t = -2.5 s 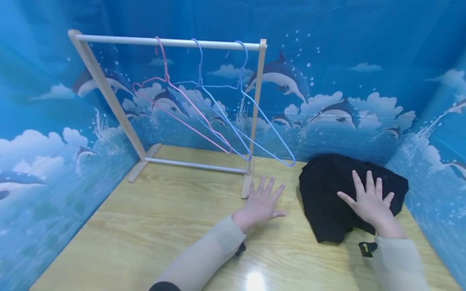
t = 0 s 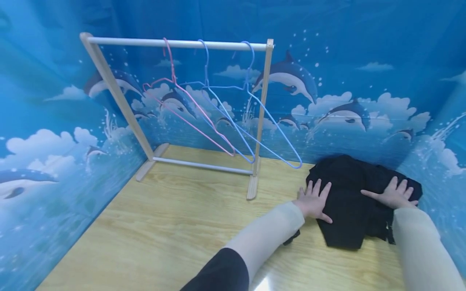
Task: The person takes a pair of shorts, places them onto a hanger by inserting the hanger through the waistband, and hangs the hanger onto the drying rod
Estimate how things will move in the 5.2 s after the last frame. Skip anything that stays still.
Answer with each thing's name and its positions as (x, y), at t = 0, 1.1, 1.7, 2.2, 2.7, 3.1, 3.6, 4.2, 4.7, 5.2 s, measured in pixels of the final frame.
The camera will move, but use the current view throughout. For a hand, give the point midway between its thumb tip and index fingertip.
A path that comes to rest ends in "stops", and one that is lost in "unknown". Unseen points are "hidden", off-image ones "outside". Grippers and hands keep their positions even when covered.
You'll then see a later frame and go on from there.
black shorts: (354, 197) (349, 200) (343, 202) (341, 203) (332, 200) (321, 198) (302, 204) (283, 214) (280, 220) (282, 222)
left hand: (332, 202) (330, 210) (322, 209) (318, 205) (307, 194) (294, 186) (270, 194) (249, 213) (251, 220) (258, 220)
right hand: (381, 185) (366, 194) unknown

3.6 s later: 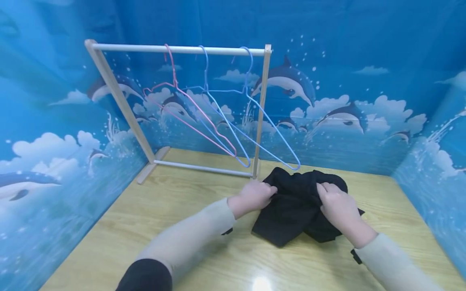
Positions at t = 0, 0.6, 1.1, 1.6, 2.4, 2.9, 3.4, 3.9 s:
black shorts: (301, 205) (282, 215) (280, 221) (282, 223) (289, 226) stops
left hand: (270, 196) (249, 215) (251, 221) (258, 221) (284, 178) (289, 172) (292, 178) (290, 190)
right hand: (320, 193) (296, 214) (299, 230) (300, 236) (332, 196) (334, 190) (328, 194) (325, 197)

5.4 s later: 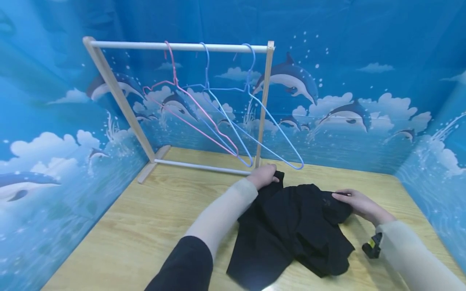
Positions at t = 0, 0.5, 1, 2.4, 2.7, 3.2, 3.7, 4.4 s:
black shorts: (293, 226) (297, 224) (298, 222) (287, 234) stops
left hand: (277, 179) (276, 168) (273, 170) (243, 203) stops
right hand: (335, 194) (347, 193) (358, 188) (345, 248) (344, 255) (343, 249) (342, 247) (341, 235)

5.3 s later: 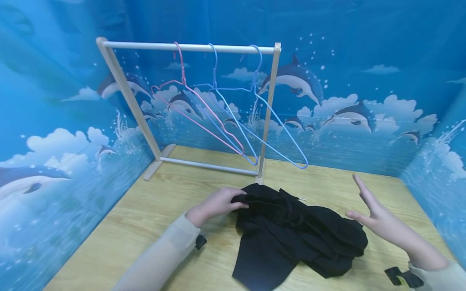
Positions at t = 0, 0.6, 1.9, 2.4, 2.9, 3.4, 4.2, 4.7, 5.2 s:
blue wire hanger: (257, 106) (257, 106) (257, 106) (255, 106) (254, 106) (253, 107) (253, 106) (253, 102) (256, 95)
right hand: (349, 190) (321, 164) (282, 139) (280, 139) (276, 145) (275, 157) (277, 160) (277, 159) (277, 155)

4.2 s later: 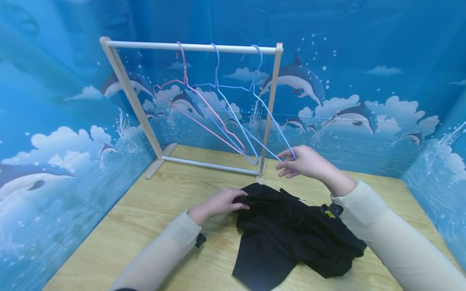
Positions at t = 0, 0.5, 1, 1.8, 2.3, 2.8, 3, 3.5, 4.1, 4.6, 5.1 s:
blue wire hanger: (255, 106) (255, 101) (257, 95) (268, 88) (278, 92) (283, 96) (286, 99) (295, 105) (307, 118) (329, 133) (355, 144)
right hand: (278, 160) (278, 159) (278, 155) (288, 155) (298, 160) (306, 164) (308, 166) (316, 171) (327, 181) (342, 193) (364, 206)

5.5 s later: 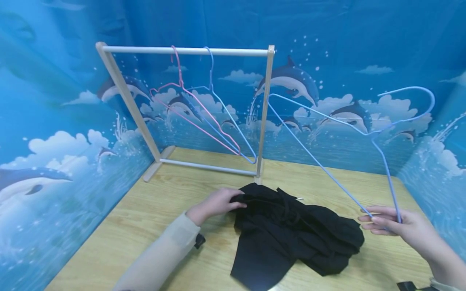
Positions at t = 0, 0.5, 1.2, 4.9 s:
blue wire hanger: (362, 152) (365, 165) (373, 177) hidden
right hand: (368, 214) (382, 225) (404, 238) unknown

